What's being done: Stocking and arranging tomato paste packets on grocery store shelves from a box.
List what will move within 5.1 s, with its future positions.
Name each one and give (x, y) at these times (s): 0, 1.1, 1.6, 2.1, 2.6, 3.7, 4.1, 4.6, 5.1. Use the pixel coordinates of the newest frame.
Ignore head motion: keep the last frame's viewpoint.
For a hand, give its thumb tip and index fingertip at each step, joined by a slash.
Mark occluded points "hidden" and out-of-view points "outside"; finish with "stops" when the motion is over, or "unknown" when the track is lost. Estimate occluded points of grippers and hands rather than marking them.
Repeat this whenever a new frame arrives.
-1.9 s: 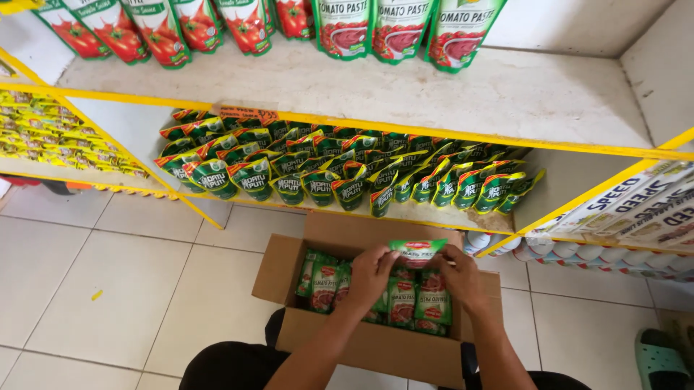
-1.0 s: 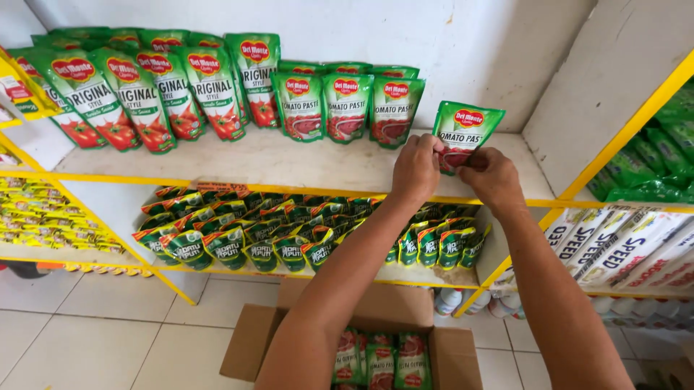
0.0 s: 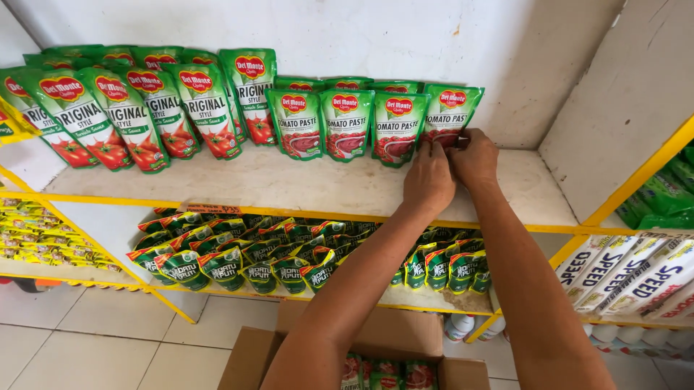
green tomato paste pouch: (448, 115) hidden hidden hidden hidden (448, 145) stops
green tomato paste pouch: outside outside outside (278, 383) (281, 377) (312, 381) (321, 381) (366, 352) (495, 258)
left hand: (446, 171)/(436, 140) (400, 264)/(413, 248) outside/(347, 389) outside outside outside outside/(317, 385) (353, 366)/(349, 347) (433, 258)/(436, 259)
right hand: (448, 146)/(460, 134) (439, 260)/(437, 252) outside outside outside/(331, 382) outside outside (397, 363)/(395, 358) (493, 262)/(490, 257)

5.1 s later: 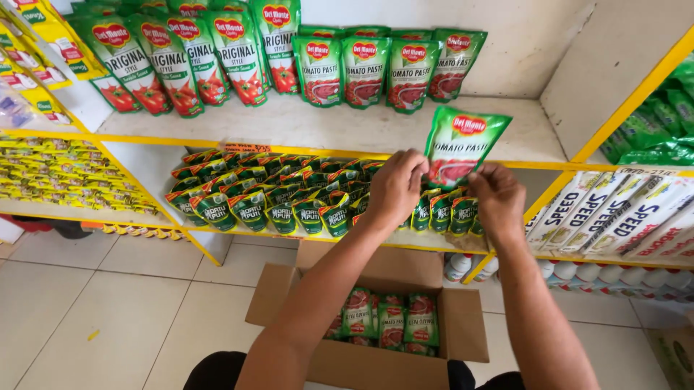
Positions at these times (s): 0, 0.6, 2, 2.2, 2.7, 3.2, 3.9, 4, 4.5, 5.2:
green tomato paste pouch: (461, 148) (468, 88) (461, 66) (458, 69) (460, 60) stops
green tomato paste pouch: hidden hidden (392, 299) (392, 299) (392, 299) (392, 299) (392, 299) (392, 299) (332, 303) (340, 297)
left hand: (420, 168)/(421, 166) (437, 113)/(442, 108) (434, 99)/(435, 92) (434, 100)/(435, 92) (432, 129)/(438, 116) (369, 209)/(375, 201) (355, 325)/(350, 325) (355, 330)/(350, 330) (378, 354)/(381, 348) (367, 345)/(369, 343)
right hand: (473, 176)/(471, 172) (484, 111)/(484, 108) (466, 96)/(472, 91) (468, 97)/(473, 91) (483, 108)/(491, 92) (434, 192)/(437, 189) (362, 330)/(361, 326) (364, 333)/(364, 328) (352, 312)/(345, 305) (376, 311)/(375, 305)

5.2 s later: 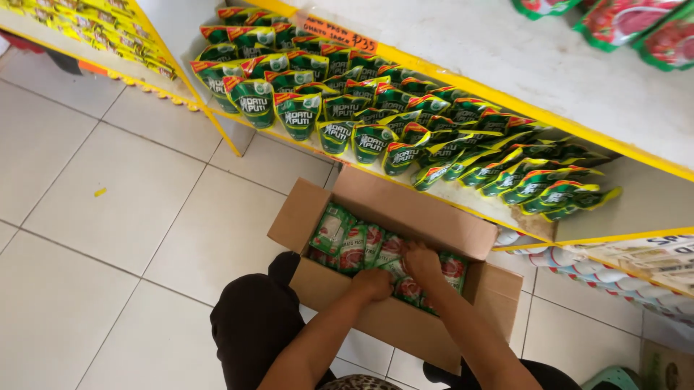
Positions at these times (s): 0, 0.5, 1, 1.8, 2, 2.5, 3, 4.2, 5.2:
green tomato paste pouch: (391, 257) (438, 251) (573, 266) outside outside outside outside outside outside
left hand: (390, 290)/(390, 286) (417, 255)/(414, 243) (472, 226)/(463, 216) outside outside outside outside outside outside
right hand: (406, 256)/(404, 248) (455, 239)/(453, 234) (532, 235)/(527, 230) outside outside outside outside outside outside

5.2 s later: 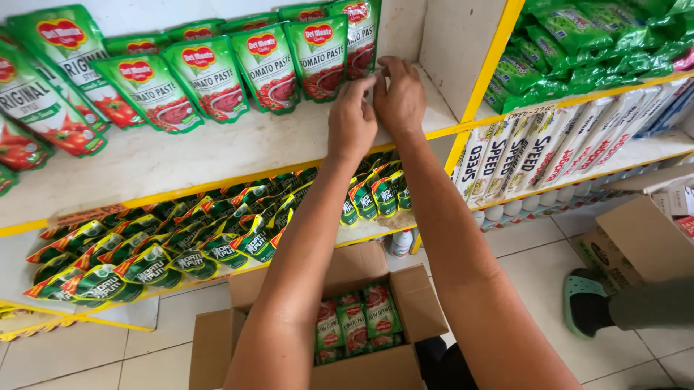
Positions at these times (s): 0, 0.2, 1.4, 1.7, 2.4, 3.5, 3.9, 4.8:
green tomato paste pouch: hidden hidden hidden hidden hidden hidden (324, 365) (305, 343)
left hand: (360, 103)/(369, 77) (360, 137)/(369, 106) (328, 359)/(330, 356) (332, 365)/(329, 360) (334, 370)/(333, 362) (328, 361)/(317, 355) (325, 350)/(313, 347) (300, 358)/(292, 346)
right hand: (381, 75)/(382, 61) (376, 89)/(377, 76) (343, 360)/(341, 351) (349, 358)/(344, 348) (349, 369)/(351, 362) (327, 372)/(327, 356) (330, 373)/(316, 357) (318, 338)/(323, 346)

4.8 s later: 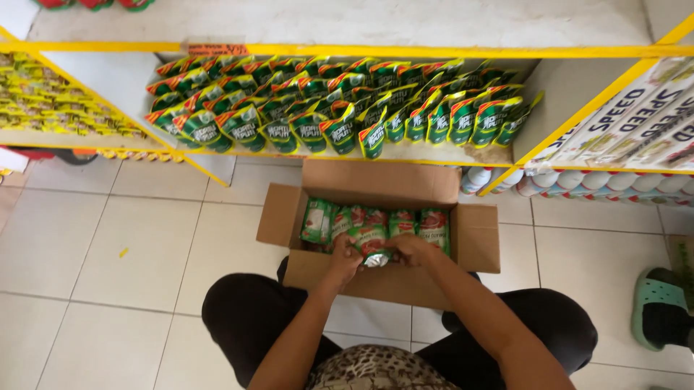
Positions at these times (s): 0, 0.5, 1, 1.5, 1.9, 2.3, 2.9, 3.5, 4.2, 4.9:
green tomato paste pouch: (371, 243) (377, 207) (429, 166) outside outside outside outside outside stops
green tomato paste pouch: (402, 224) (402, 224) (402, 224) (402, 224) (402, 224) (402, 224) (402, 224) (402, 224) (402, 224) (399, 251)
left hand: (361, 254)/(355, 241) (363, 233)/(364, 225) (402, 192)/(399, 181) (578, 28)/(567, 14) outside outside outside (541, 98)/(559, 79) (372, 265)/(372, 254) (392, 276)/(390, 276)
right hand: (382, 242)/(385, 250) (393, 213)/(396, 213) (449, 175)/(451, 173) (621, 59)/outside outside outside outside outside (400, 263)/(396, 256) (409, 265)/(412, 265)

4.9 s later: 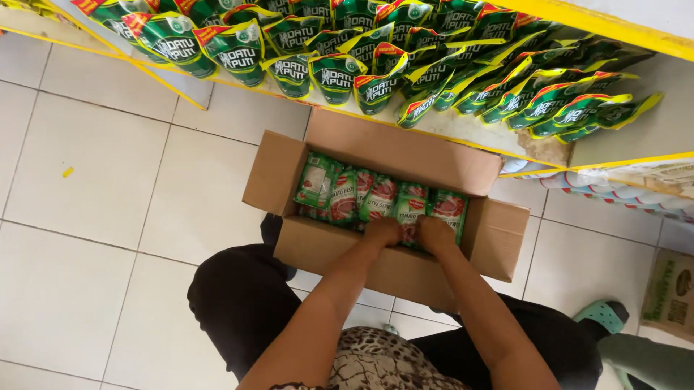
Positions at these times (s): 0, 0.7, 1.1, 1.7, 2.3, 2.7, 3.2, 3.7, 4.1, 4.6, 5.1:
green tomato paste pouch: (410, 210) (408, 208) (413, 166) outside outside outside outside outside outside outside outside
left hand: (398, 235)/(394, 235) (398, 223)/(402, 219) (395, 204)/(393, 196) outside outside outside outside outside outside outside outside
right hand: (419, 227)/(421, 226) (415, 224)/(407, 224) (435, 187)/(438, 181) outside outside outside outside outside outside outside outside

